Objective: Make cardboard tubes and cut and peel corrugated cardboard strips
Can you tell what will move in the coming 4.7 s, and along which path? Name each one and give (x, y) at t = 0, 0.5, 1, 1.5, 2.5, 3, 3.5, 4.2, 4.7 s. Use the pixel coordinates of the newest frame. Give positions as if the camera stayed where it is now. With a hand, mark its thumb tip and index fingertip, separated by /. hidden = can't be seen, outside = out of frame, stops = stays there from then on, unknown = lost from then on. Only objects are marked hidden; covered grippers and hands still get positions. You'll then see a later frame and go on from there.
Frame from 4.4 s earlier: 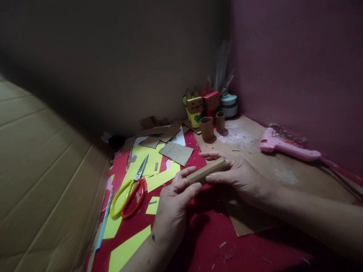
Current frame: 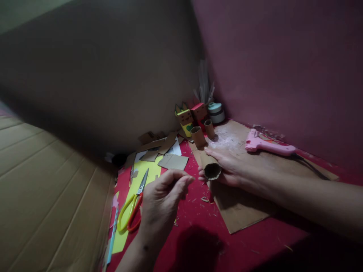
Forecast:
long brown cardboard tube: (211, 167) (197, 168) (195, 169) (197, 169) (210, 136) (208, 137) (208, 137) hidden hidden
left hand: (191, 176)/(191, 182) (193, 177)/(191, 175) (189, 175)/(188, 175) (182, 170)/(182, 170) (189, 178)/(188, 174) (190, 178)/(189, 174) (190, 178)/(189, 174) (189, 177)/(189, 178) (188, 174)/(189, 189)
right hand: (202, 148)/(201, 154) (196, 153)/(198, 154) (197, 159)/(196, 157) (196, 162)/(199, 150) (204, 140)/(210, 126) (203, 143)/(209, 132) (207, 144)/(208, 134) unknown

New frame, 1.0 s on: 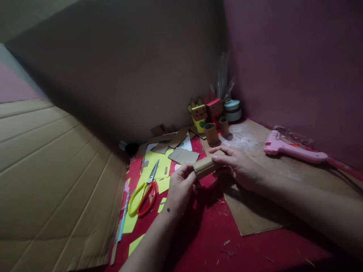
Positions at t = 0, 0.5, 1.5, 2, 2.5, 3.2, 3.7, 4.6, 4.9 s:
long brown cardboard tube: (208, 165) (210, 165) (224, 134) (222, 134) (222, 134) hidden hidden (207, 161) (209, 159)
left hand: (202, 170)/(200, 170) (195, 164)/(194, 165) (200, 173)/(199, 169) (201, 173)/(200, 170) (201, 174)/(200, 169) (201, 172)/(200, 173) (200, 169)/(201, 184) (209, 176)/(207, 173) (207, 176)/(207, 189)
right hand: (212, 155)/(210, 153) (210, 158)/(214, 146) (218, 137)/(225, 124) (216, 140)/(223, 130) (220, 142)/(222, 132) unknown

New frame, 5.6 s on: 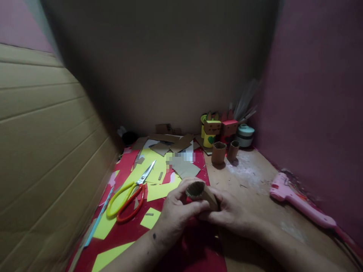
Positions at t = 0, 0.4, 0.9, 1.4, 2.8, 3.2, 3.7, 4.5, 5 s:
long brown cardboard tube: (202, 196) (202, 207) (197, 203) (197, 202) (207, 193) (211, 187) (203, 191) (211, 177) (216, 172)
scissors with yellow and red handles: (135, 190) (135, 190) (135, 190) (135, 190) (135, 190) (135, 190) (135, 190) (135, 185) (172, 199)
left hand: (208, 204)/(206, 186) (204, 195)/(205, 190) (195, 182)/(199, 188) (194, 181)/(195, 187) (196, 182)/(196, 177) (203, 195)/(203, 183) (186, 190)/(197, 182) (127, 201)/(127, 189) (154, 219)/(166, 194)
right hand: (202, 220)/(201, 207) (204, 227)/(198, 231) (207, 200)/(192, 220) (205, 194)/(201, 242) (210, 192)/(201, 180) (215, 184)/(217, 175) (211, 185)/(212, 186) (221, 177)/(212, 174) (228, 172)/(217, 168)

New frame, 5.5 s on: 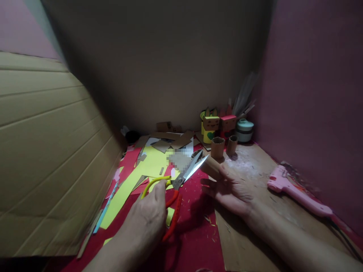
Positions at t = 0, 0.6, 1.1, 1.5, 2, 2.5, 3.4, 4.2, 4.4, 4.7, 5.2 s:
long brown cardboard tube: (210, 166) (209, 167) (208, 172) (207, 173) (202, 180) (208, 169) (214, 164) stops
scissors with yellow and red handles: (174, 189) (174, 190) (163, 176) (167, 169) (175, 166) (165, 167) (179, 180) (179, 179) (171, 172) (176, 177) (178, 181)
left hand: (159, 206)/(167, 185) (163, 205)/(169, 186) (164, 195)/(167, 184) (183, 184)/(179, 176) (191, 174)/(184, 173) (180, 172)/(177, 179) (168, 188)/(173, 186) (171, 188)/(172, 190) (170, 185)/(168, 187) (171, 189)/(170, 191) (170, 191)/(173, 192)
right hand: (220, 168)/(214, 165) (218, 168)/(208, 164) (218, 168)/(209, 169) (215, 168)/(206, 173) (209, 169)/(201, 180) (215, 170)/(210, 167) (221, 165)/(215, 163) (221, 165)/(215, 163) (222, 164)/(214, 166) stops

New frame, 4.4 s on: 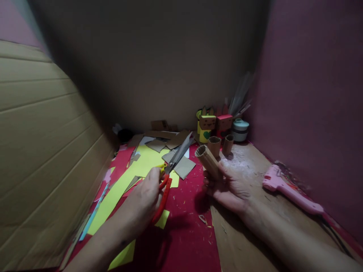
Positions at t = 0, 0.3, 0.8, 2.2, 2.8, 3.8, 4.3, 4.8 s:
long brown cardboard tube: (209, 162) (210, 163) (209, 164) (209, 162) (202, 169) (189, 188) (193, 186) (195, 198)
scissors with yellow and red handles: (166, 173) (171, 178) (174, 182) (160, 169) (136, 173) stops
left hand: (165, 187)/(162, 189) (166, 191)/(165, 192) (164, 193)/(168, 193) (156, 181)/(154, 185) (144, 170)/(140, 171) (196, 206)/(197, 189) (195, 200)/(194, 187) (186, 201)/(193, 181)
right hand: (218, 164)/(210, 166) (218, 162)/(210, 168) (217, 162)/(212, 167) (218, 163)/(211, 165) (209, 175)/(206, 168) (196, 200)/(194, 171) (196, 200)/(191, 174) (196, 205)/(189, 179)

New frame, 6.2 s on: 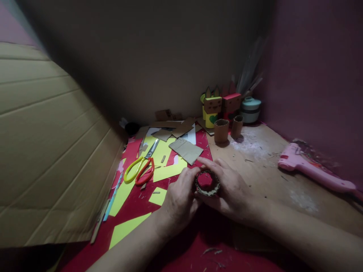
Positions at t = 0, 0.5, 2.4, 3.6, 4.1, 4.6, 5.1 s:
long brown cardboard tube: (206, 183) (208, 179) (233, 136) stops
wide brown cardboard strip: (166, 124) (166, 124) (166, 124) (166, 124) (166, 124) (170, 124) (160, 111)
left hand: (201, 189)/(204, 171) (208, 196)/(205, 184) (201, 183)/(202, 176) (175, 168)/(180, 171) (172, 151)/(175, 148) (169, 128)/(168, 124) (158, 114)/(159, 112)
right hand: (200, 192)/(199, 161) (200, 189)/(201, 183) (235, 146)/(236, 137) (207, 177)/(213, 190) (208, 174)/(209, 181) (208, 167)/(210, 179) (202, 172)/(202, 178)

